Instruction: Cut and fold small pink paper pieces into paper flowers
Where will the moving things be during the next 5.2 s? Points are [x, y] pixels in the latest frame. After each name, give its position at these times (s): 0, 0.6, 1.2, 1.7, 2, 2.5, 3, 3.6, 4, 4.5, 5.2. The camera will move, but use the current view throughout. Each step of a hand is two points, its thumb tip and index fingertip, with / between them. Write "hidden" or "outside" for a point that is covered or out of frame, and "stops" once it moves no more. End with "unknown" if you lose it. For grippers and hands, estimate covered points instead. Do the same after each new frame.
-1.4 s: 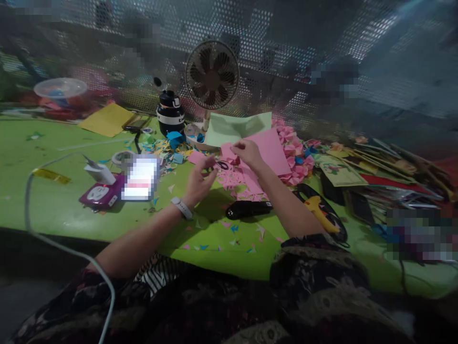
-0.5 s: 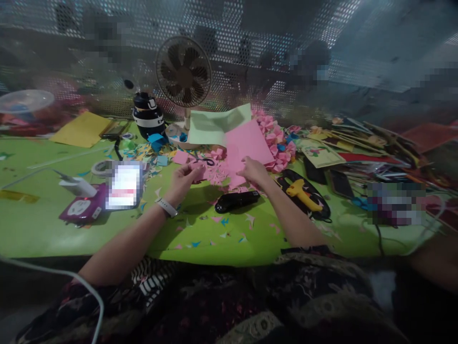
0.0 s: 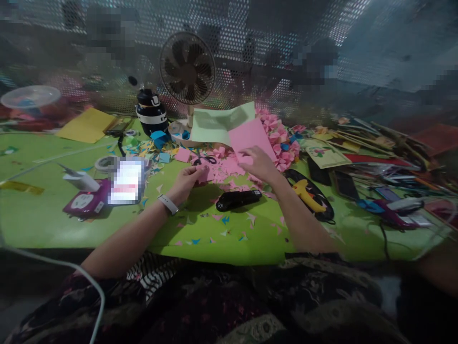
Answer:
small pink paper piece: [203, 173] [212, 170] [212, 171] [213, 171] [214, 168] [212, 173] [211, 176] [213, 168] [208, 168] [212, 169] [214, 167]
left hand: [210, 166]/[207, 170] [212, 170]/[216, 171] [216, 174]/[219, 175] [217, 174]/[219, 177] [216, 173]/[217, 177] [216, 175]/[215, 180] [217, 178]/[214, 183] [212, 166]/[210, 172] [201, 157]/[201, 165] [210, 166]/[205, 171] [215, 170]/[213, 171]
right hand: [238, 164]/[237, 154] [216, 168]/[216, 170] [216, 169]/[218, 170] [216, 170]/[218, 170] [220, 165]/[222, 166] [214, 170]/[222, 179] [212, 176]/[214, 182] [212, 169]/[219, 178] [208, 175]/[215, 183] [217, 175]/[213, 165] [215, 174]/[214, 173]

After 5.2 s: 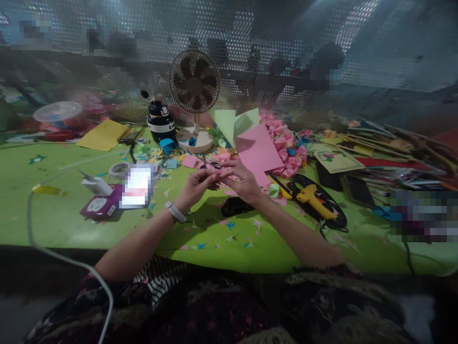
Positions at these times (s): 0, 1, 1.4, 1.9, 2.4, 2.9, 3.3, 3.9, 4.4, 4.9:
small pink paper piece: [219, 173] [220, 174] [220, 174] [220, 175] [221, 177] [220, 176] [219, 175] [196, 155] [190, 152] [191, 155]
left hand: [220, 176]/[218, 177] [221, 178]/[222, 178] [222, 178]/[222, 178] [221, 178]/[221, 180] [223, 179]/[221, 183] [222, 179]/[217, 183] [221, 179]/[213, 182] [199, 157]/[196, 161] [189, 149]/[188, 154] [191, 153]/[190, 158]
right hand: [220, 180]/[219, 179] [220, 174]/[224, 174] [220, 175]/[224, 174] [221, 174]/[224, 175] [223, 170]/[228, 178] [220, 174]/[227, 182] [218, 177]/[223, 183] [232, 160]/[235, 168] [215, 172]/[219, 176] [212, 170]/[213, 164]

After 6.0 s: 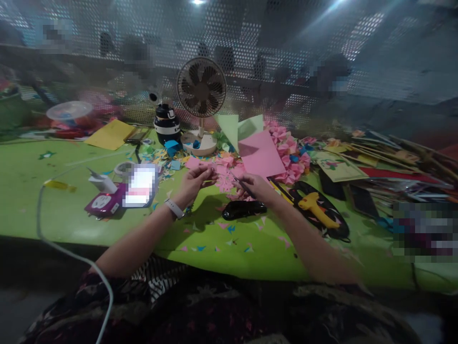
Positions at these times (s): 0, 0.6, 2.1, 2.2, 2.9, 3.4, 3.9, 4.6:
black-handled scissors: [244, 186] [236, 183] [230, 185] stops
left hand: [214, 169]/[211, 171] [215, 168]/[212, 172] [218, 173]/[214, 177] stops
right hand: [230, 184]/[237, 186] [243, 191]/[231, 184] [225, 196]/[232, 193] [224, 195]/[232, 193] [224, 196]/[234, 194] stops

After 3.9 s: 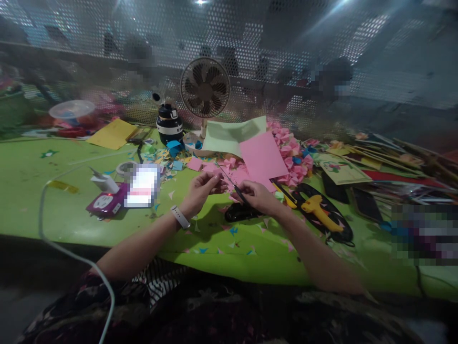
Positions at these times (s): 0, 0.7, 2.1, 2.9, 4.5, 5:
black-handled scissors: [235, 187] [236, 189] [236, 190] [238, 186] [211, 187] [211, 187]
left hand: [223, 175]/[219, 180] [222, 176]/[218, 179] [219, 172]/[214, 177] [212, 167]/[212, 174] [214, 170]/[214, 165] [214, 175]/[206, 154]
right hand: [228, 197]/[238, 197] [228, 198]/[239, 198] [228, 197]/[240, 200] [232, 191]/[242, 194] [215, 181]/[216, 180] [212, 178]/[212, 168]

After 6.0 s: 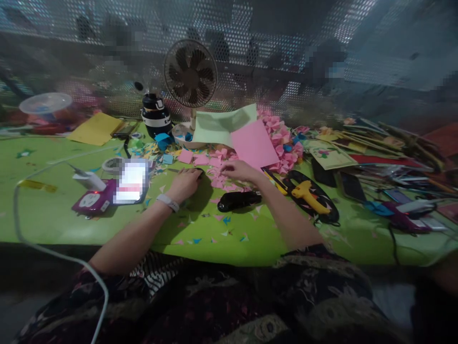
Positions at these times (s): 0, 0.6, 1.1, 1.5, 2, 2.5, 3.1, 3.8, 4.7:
pink paper rectangle: hidden [234, 165] [235, 163] [216, 155] [203, 161] [209, 162] [200, 164] [206, 162] [207, 161]
left hand: [198, 178]/[202, 174] [203, 180]/[204, 177] [205, 179]/[205, 177] [205, 159]/[217, 172] [206, 164]/[208, 161] unknown
right hand: [221, 174]/[220, 175] [231, 173]/[235, 168] [235, 164]/[237, 168] [222, 157]/[221, 159] [211, 165]/[210, 163] [217, 163]/[218, 162] [204, 172]/[202, 167] [207, 167]/[212, 168] [206, 165]/[210, 169]

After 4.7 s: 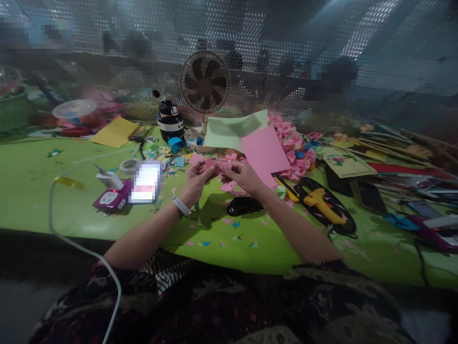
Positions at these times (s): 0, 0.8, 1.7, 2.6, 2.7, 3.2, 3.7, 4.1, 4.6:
pink paper rectangle: [218, 165] [219, 164] [226, 162] [223, 170] [225, 174] [222, 165] stops
left hand: [218, 166]/[213, 161] [219, 168]/[214, 162] [213, 164]/[210, 155] [218, 172]/[215, 162] [219, 174]/[217, 165] [213, 160]/[214, 167] [219, 171]/[212, 173] [223, 172]/[223, 169] [222, 171]/[222, 170]
right hand: [218, 169]/[221, 173] [217, 170]/[221, 174] [230, 170]/[234, 173] [236, 174]/[230, 164] [234, 177]/[226, 168] [229, 170]/[221, 170] [224, 175]/[219, 174] [223, 167]/[224, 169] [223, 166]/[228, 166]

